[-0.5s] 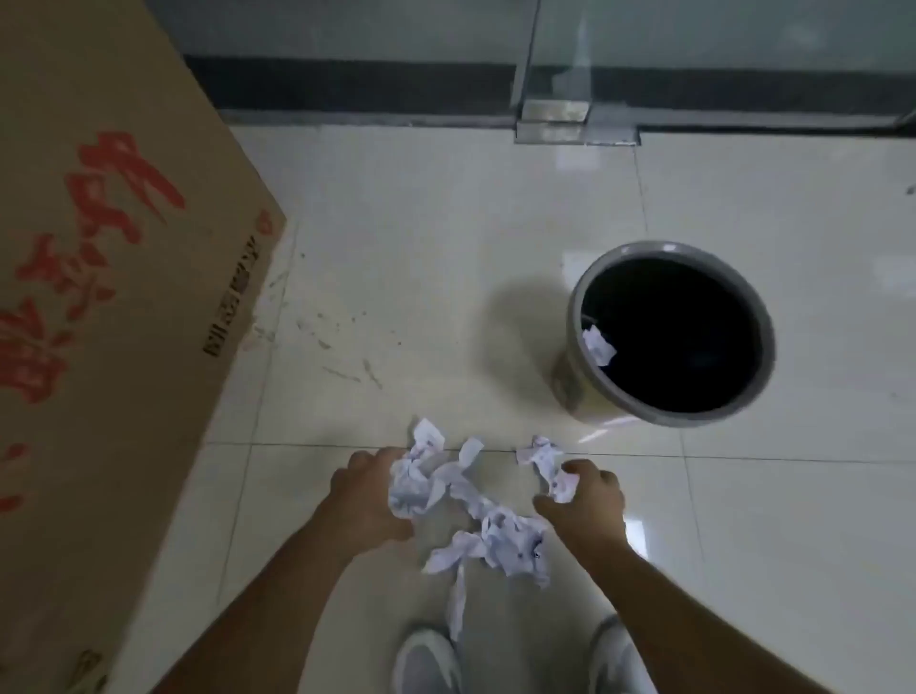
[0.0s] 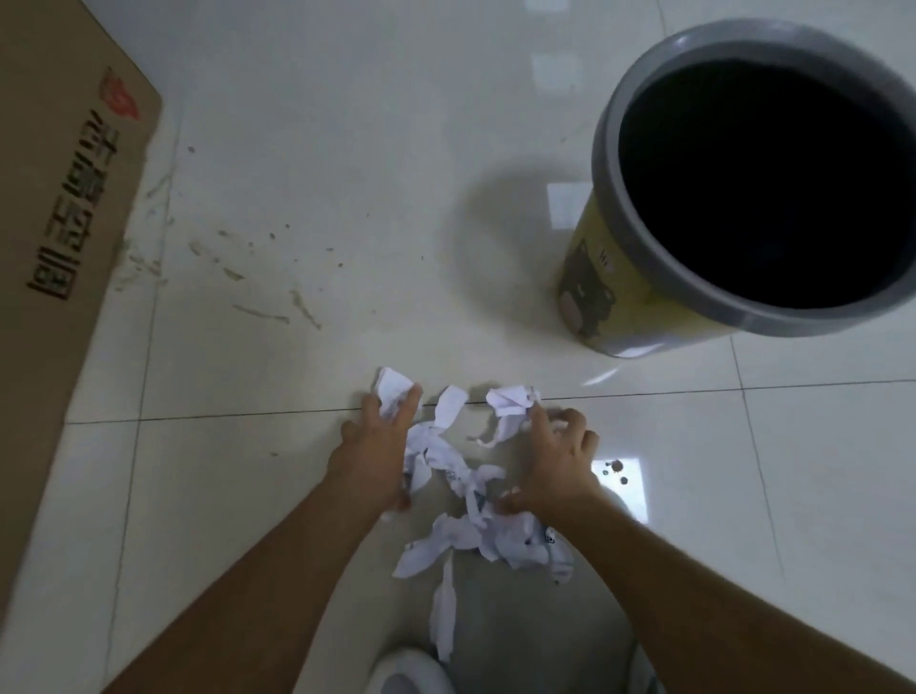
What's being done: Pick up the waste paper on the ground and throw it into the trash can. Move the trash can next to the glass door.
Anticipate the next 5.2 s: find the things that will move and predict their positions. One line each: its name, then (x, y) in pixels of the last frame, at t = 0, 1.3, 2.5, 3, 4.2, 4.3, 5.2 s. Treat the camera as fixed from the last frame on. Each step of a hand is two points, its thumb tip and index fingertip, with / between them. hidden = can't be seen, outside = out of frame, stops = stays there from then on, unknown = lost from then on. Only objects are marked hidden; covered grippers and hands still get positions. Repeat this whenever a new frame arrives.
yellow trash can with gray rim: (744, 200) (744, 200) (744, 200) (744, 200) (744, 200) (744, 200) (856, 62)
large bunch of crumpled white paper: (447, 441) outside hidden hidden hidden hidden hidden
small bunch of crumpled white paper: (472, 544) hidden (447, 587) (461, 527) (793, 241) (793, 241) hidden
left hand: (407, 497)/(414, 390) (914, 69)/outside (437, 677)/(401, 548) (477, 538)/(464, 514) (728, 172)/outside (666, 115)/(639, 10) (603, 8)/outside
right hand: (488, 501)/(529, 402) (842, 160)/(910, 14) (469, 636)/(484, 514) (464, 571)/(471, 502) (850, 216)/outside (913, 164)/outside outside

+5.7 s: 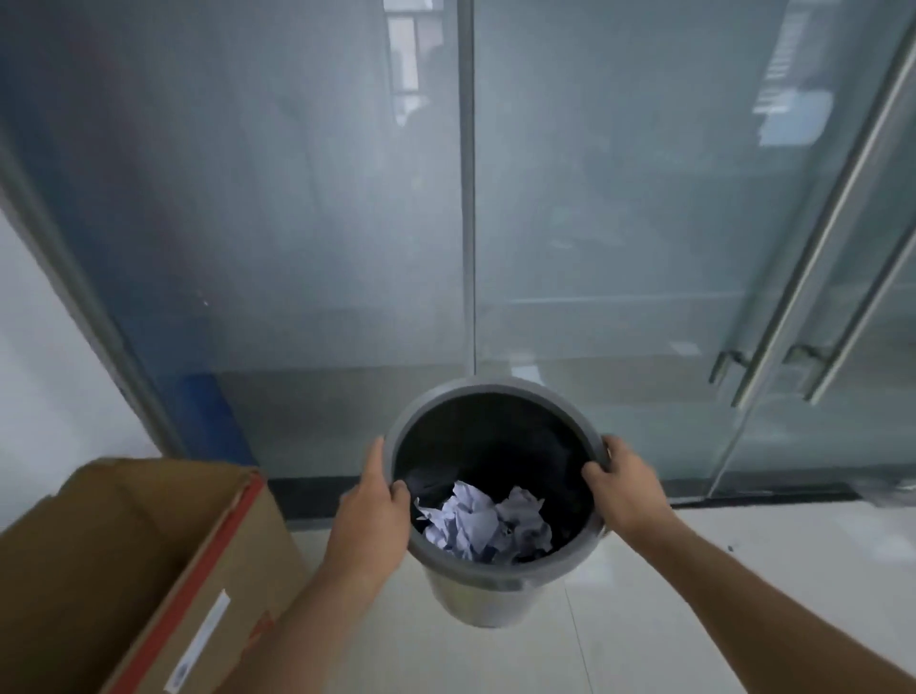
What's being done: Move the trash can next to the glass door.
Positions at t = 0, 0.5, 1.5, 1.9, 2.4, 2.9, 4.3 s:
yellow trash can with gray rim: (494, 494) (436, 364) outside outside outside outside (881, 614)
left hand: (402, 476)/(384, 430) (292, 303)/(278, 247) outside outside outside outside (824, 571)/(814, 547)
right hand: (589, 466)/(587, 450) (582, 278)/(576, 283) outside outside outside outside outside

